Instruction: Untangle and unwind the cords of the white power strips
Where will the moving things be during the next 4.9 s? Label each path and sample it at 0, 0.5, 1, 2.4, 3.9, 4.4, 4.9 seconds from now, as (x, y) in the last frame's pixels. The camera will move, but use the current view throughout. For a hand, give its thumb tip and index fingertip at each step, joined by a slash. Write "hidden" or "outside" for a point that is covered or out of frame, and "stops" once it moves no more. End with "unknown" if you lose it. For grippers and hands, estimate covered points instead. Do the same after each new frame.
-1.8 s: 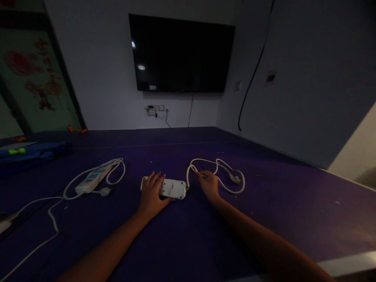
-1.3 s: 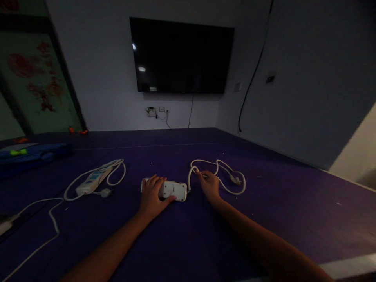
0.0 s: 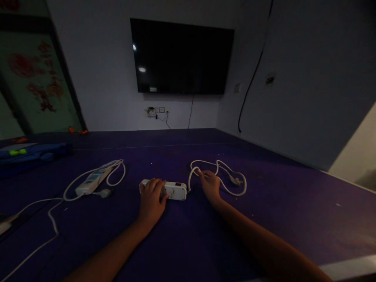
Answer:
white power strip with cord: (164, 190) (164, 190) (164, 190) (156, 185) stops
left hand: (165, 194)/(166, 183) (164, 195)/(166, 184) (164, 195)/(168, 184) (164, 193)/(159, 186) (175, 198)/(171, 188) (177, 198)/(171, 189) (174, 200)/(175, 190)
right hand: (199, 171)/(199, 176) (198, 171)/(199, 175) (199, 171)/(199, 176) (195, 174)/(196, 176) (190, 178)/(189, 179) stops

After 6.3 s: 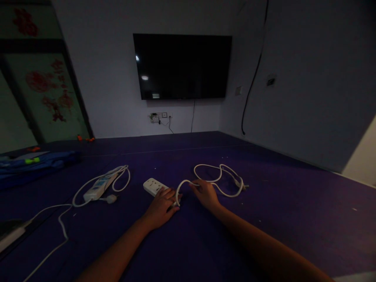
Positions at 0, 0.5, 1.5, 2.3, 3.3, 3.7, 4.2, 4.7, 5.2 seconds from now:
left hand: (178, 209)/(184, 198) (184, 217)/(180, 200) (168, 197)/(170, 192) (168, 197)/(169, 182) (173, 196)/(171, 188) (174, 197)/(171, 188) (176, 209)/(169, 181) (168, 194)/(161, 176) (176, 205)/(178, 202)
right hand: (190, 184)/(190, 187) (188, 188)/(187, 189) (200, 183)/(197, 178) (198, 182)/(195, 179) (200, 183)/(195, 180) (193, 202)/(185, 199) (192, 207)/(182, 200) (185, 212)/(176, 210) (183, 207)/(175, 203)

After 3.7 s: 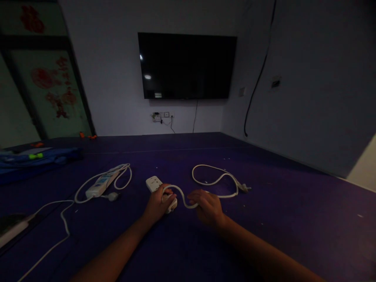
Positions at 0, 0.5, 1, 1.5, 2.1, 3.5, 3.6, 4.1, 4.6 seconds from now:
white power strip with cord: (161, 193) (162, 192) (158, 184) (158, 185) (161, 181) (147, 177) stops
left hand: (176, 197)/(172, 188) (177, 209)/(170, 180) (169, 193)/(162, 176) (177, 205)/(180, 202) (174, 198)/(169, 205) (165, 189)/(165, 189) (166, 189)/(166, 190) (177, 200)/(174, 206) (184, 212)/(187, 204)
right hand: (195, 202)/(187, 200) (194, 208)/(185, 201) (187, 213)/(178, 210) (184, 207)/(177, 203) (189, 197)/(187, 195) (200, 183)/(203, 187) (199, 183)/(202, 189) (198, 183)/(198, 191) (191, 190)/(193, 200)

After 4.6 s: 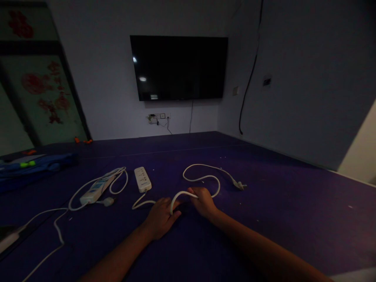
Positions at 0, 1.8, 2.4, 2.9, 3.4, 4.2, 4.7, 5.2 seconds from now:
left hand: (181, 213)/(184, 204) (185, 223)/(184, 210) (186, 220)/(191, 217) (183, 216)/(186, 217) (171, 208)/(175, 210) (185, 221)/(182, 201) (181, 214)/(180, 203) (181, 216)/(182, 213)
right hand: (188, 190)/(190, 201) (188, 211)/(173, 208) (173, 222)/(166, 198) (179, 221)/(169, 201) (189, 193)/(182, 181) (189, 193)/(181, 194) (184, 213)/(174, 201) (187, 246)/(170, 224)

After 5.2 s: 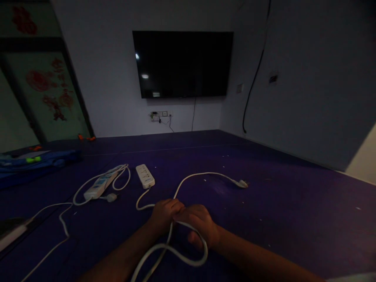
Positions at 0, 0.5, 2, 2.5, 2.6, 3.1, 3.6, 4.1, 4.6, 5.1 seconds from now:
left hand: (183, 213)/(184, 211) (178, 207)/(179, 209) (184, 215)/(186, 213) (185, 213)/(186, 206) (184, 212)/(185, 205) (182, 213)/(185, 210) (184, 214)/(183, 213) (184, 213)/(180, 216) (181, 209)/(178, 215) (177, 205)/(181, 203)
right hand: (189, 243)/(172, 221) (180, 211)/(176, 195) (180, 217)/(179, 214) (178, 212)/(179, 212) (178, 213)/(179, 213) (179, 211)/(178, 207) (180, 209)/(179, 204) (181, 213)/(176, 205) (181, 210)/(174, 202) (180, 208)/(177, 206)

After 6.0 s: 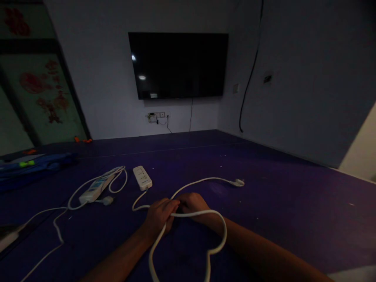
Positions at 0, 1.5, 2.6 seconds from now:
left hand: (176, 210)/(181, 205) (161, 195)/(165, 190) (162, 196)/(167, 191)
right hand: (181, 207)/(175, 205) (173, 220)/(170, 204) (190, 184)/(188, 185)

